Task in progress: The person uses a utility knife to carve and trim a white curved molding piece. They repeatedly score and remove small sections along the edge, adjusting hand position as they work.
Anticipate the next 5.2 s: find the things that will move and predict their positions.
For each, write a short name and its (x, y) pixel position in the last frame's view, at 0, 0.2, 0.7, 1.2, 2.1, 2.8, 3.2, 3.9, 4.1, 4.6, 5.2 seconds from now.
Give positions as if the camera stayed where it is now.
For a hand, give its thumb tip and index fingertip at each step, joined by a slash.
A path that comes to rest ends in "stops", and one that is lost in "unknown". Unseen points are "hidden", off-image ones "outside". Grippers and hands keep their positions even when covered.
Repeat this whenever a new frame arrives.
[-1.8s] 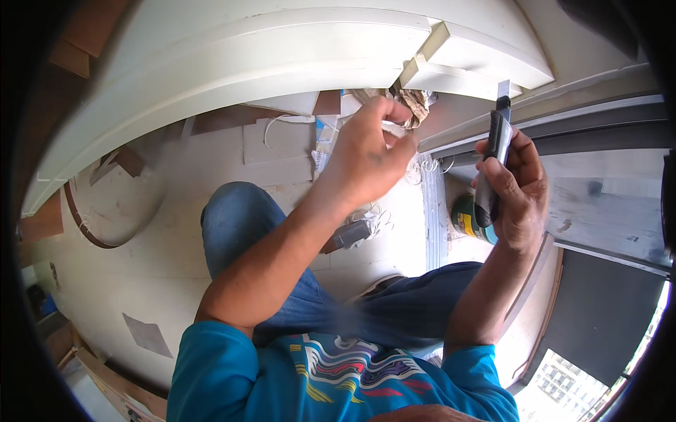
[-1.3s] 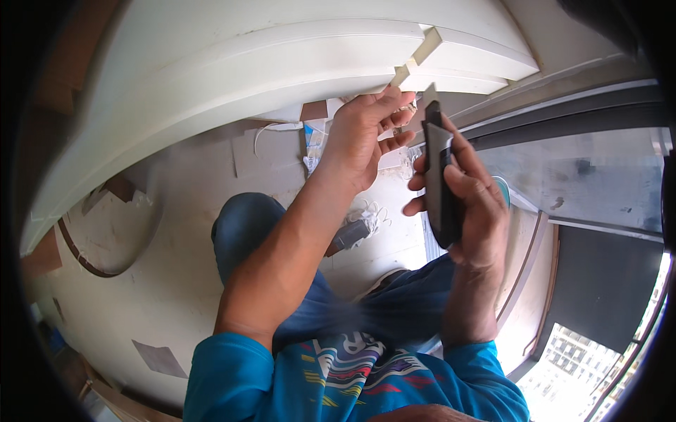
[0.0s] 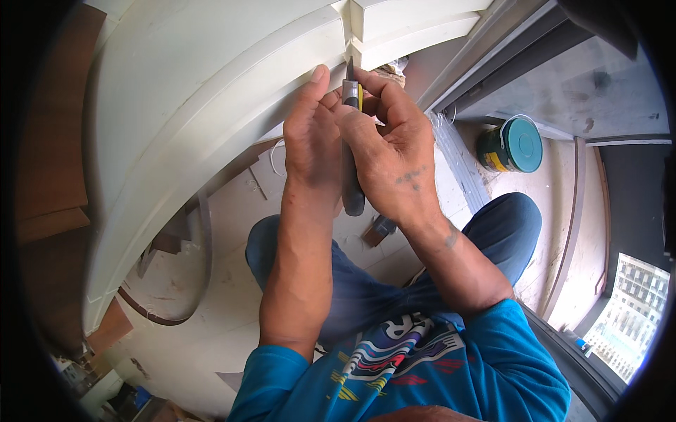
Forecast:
black and grey utility knife: (352, 137) (347, 137) (339, 128) (339, 137) (332, 134) (329, 138) (378, 136) (467, 166) (476, 160) (426, 92) (448, 95)
left hand: (321, 62)/(373, 68) (314, 70)/(364, 71) (305, 70)/(359, 76) (311, 65)/(372, 75) (298, 66)/(365, 71) (289, 71)/(363, 70) (338, 69)/(363, 78) (403, 42)/(402, 52) (429, 70)/(432, 84) (343, 70)/(356, 80) (338, 65)/(313, 78)
right hand: (342, 106)/(350, 82) (343, 108)/(354, 79) (339, 109)/(349, 86) (343, 114)/(349, 97) (332, 106)/(347, 87) (330, 114)/(343, 92) (385, 141)/(376, 102) (474, 157)/(468, 129) (484, 148)/(480, 121) (434, 107)/(427, 79) (458, 111)/(455, 85)

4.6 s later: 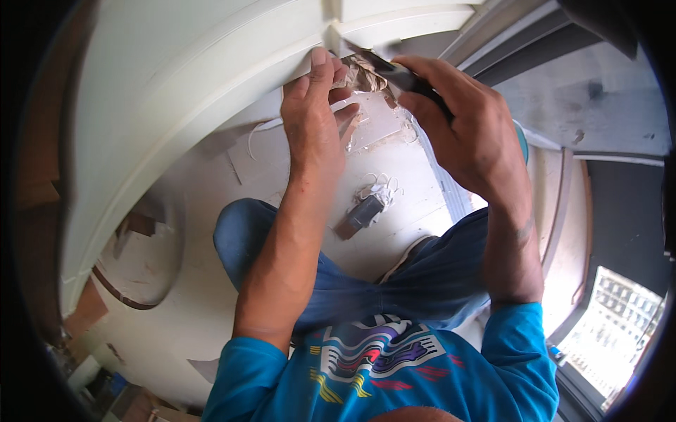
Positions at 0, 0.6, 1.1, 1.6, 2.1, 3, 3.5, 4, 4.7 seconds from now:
black and grey utility knife: (407, 80) (431, 86) (397, 68) (379, 67) (391, 62) (388, 61) (392, 62) (399, 56) (393, 57)
left hand: (321, 53)/(337, 66) (318, 48)/(293, 61) (282, 48)/(286, 57) (290, 56)/(297, 59) (306, 53)/(302, 60) (311, 49)/(306, 60) (310, 53)/(305, 63) (292, 44)/(298, 57) (298, 45)/(298, 57)
right hand: (414, 97)/(409, 67) (440, 103)/(440, 77) (402, 100)/(391, 54) (372, 94)/(375, 53) (391, 90)/(384, 57) (380, 88)/(384, 66) (380, 83)/(389, 62) (377, 72)/(397, 72) (376, 75)/(391, 76)

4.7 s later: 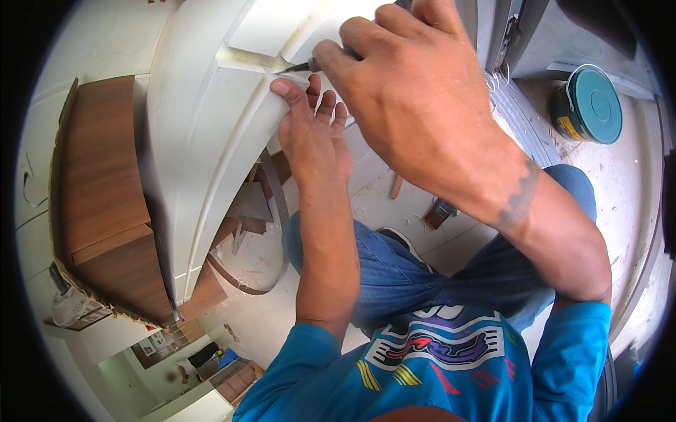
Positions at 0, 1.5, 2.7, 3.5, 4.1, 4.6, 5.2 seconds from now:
right hand: (335, 82)/(361, 71) (346, 99)/(349, 90) (358, 94)/(361, 86) (349, 86)/(353, 79) (348, 84)/(355, 82) (359, 75)/(370, 75) (345, 65)/(357, 66)

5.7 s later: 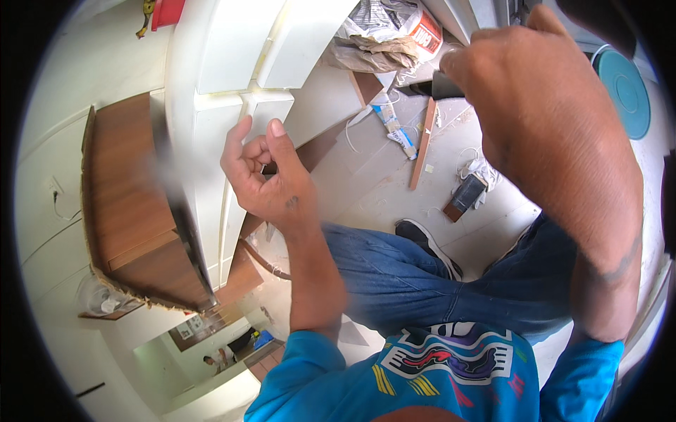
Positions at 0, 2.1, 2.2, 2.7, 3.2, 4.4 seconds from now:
black and grey utility knife: (449, 84) (457, 84) (456, 85) (450, 83) (450, 83) (407, 60)
left hand: (279, 124)/(254, 122) (251, 127)/(250, 105) (254, 128)/(251, 110) (255, 121)/(249, 102) (260, 122)/(257, 110) (258, 131)/(224, 129)
right hand: (488, 108)/(491, 103) (511, 94)/(490, 75) (511, 95)/(487, 75) (504, 89)/(474, 66) (491, 92)/(475, 74) (422, 83)/(412, 54)

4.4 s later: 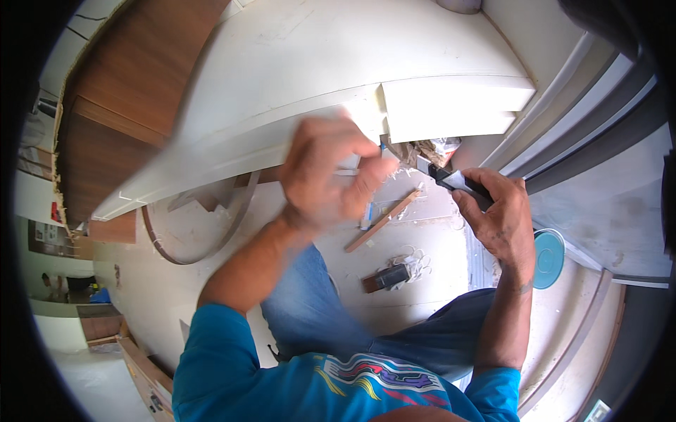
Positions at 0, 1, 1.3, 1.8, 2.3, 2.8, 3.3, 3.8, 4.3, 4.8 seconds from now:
black and grey utility knife: (461, 184) (494, 132) (505, 57) (400, 14) (414, 17) (419, 18) (418, 24) (419, 25) (418, 26) (426, 24)
left hand: (390, 157)/(371, 131) (420, 127)/(454, 145) (421, 124)/(441, 147) (423, 106)/(440, 148) (419, 100)/(443, 142) (426, 104)/(444, 143) (419, 104)/(431, 152) (418, 105)/(420, 156) (401, 100)/(418, 149) (394, 99)/(439, 142)
right hand: (460, 201)/(464, 182) (456, 145)/(466, 111) (456, 86)/(471, 56) (381, 57)/(395, 32) (396, 54)/(413, 39) (410, 61)/(413, 37) (411, 61)/(411, 33) (412, 68)/(410, 35) stops

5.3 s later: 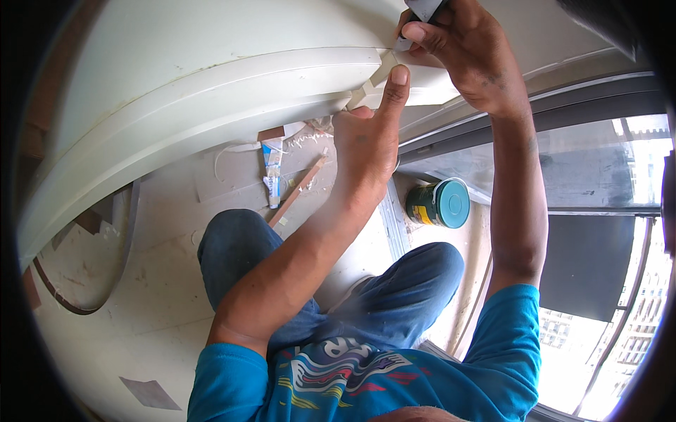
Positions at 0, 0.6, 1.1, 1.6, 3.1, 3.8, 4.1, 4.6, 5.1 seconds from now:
black and grey utility knife: (425, 8) (426, 7) (493, 29) (495, 54) (497, 41) (494, 45) (496, 43) (505, 43) (513, 57)
left hand: (405, 69)/(388, 102) (404, 71)/(388, 110) (406, 72)/(376, 92) (405, 71)/(388, 90) (410, 74)/(392, 85) (406, 69)/(392, 98) (407, 73)/(394, 95) (411, 77)/(401, 94) (411, 78)/(400, 98)
right hand: (410, 34)/outside (406, 32)/outside (413, 49)/(419, 7) (419, 66)/(420, 32) (425, 60)/(427, 34) (420, 62)/(420, 36) (421, 63)/(421, 37) (431, 59)/(432, 30) (436, 65)/(437, 36)

